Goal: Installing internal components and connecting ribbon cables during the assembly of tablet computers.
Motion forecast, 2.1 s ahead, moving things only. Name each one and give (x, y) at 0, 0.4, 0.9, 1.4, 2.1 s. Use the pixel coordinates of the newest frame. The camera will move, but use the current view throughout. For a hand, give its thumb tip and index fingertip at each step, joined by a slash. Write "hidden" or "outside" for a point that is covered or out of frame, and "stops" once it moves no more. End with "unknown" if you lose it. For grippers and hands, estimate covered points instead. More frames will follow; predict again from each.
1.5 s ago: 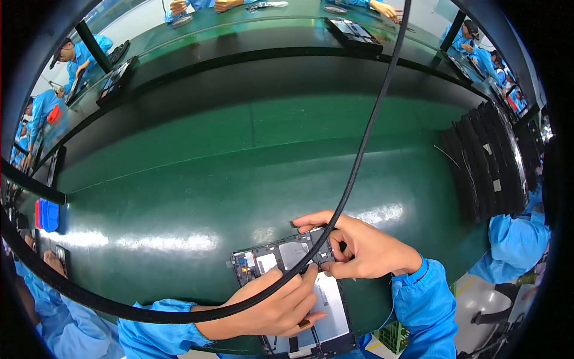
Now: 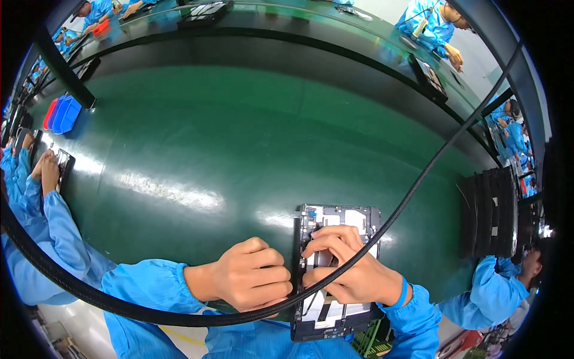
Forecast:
open tablet with exposed internal components: (337, 274) (335, 269) (344, 253) (344, 250) (347, 249)
left hand: (283, 293)/(282, 283) (293, 330)/(299, 322) (282, 282)/(295, 265) (281, 289)/(288, 273) (292, 290)/(297, 268)
right hand: (319, 283)/(310, 283) (316, 276)/(307, 272) (325, 257)/(321, 250) (329, 264)/(330, 256) (326, 252)/(330, 245)

